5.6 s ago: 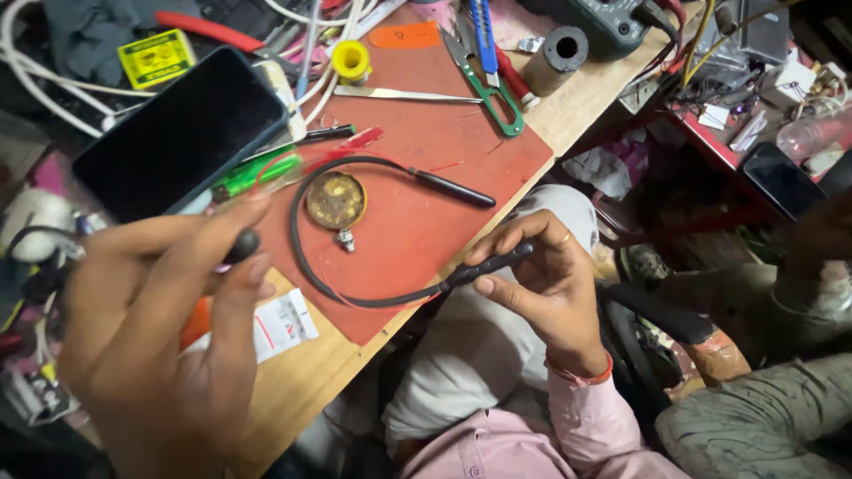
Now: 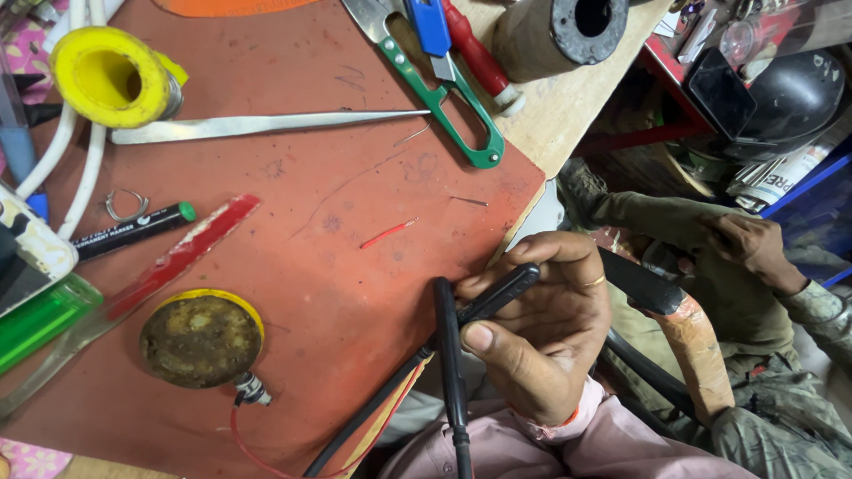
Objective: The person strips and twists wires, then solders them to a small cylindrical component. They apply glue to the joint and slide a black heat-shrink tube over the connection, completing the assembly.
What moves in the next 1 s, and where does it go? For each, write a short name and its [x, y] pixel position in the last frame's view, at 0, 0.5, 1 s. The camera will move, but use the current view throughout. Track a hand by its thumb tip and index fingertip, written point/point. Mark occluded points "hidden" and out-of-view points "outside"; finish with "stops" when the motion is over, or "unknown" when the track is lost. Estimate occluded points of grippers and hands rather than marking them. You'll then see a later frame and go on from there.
black neckband earphone with red wires: [450, 339] [447, 348] [470, 444]
right hand: [474, 327]/[525, 252] [461, 348]/[481, 300] [471, 440]/[445, 399]

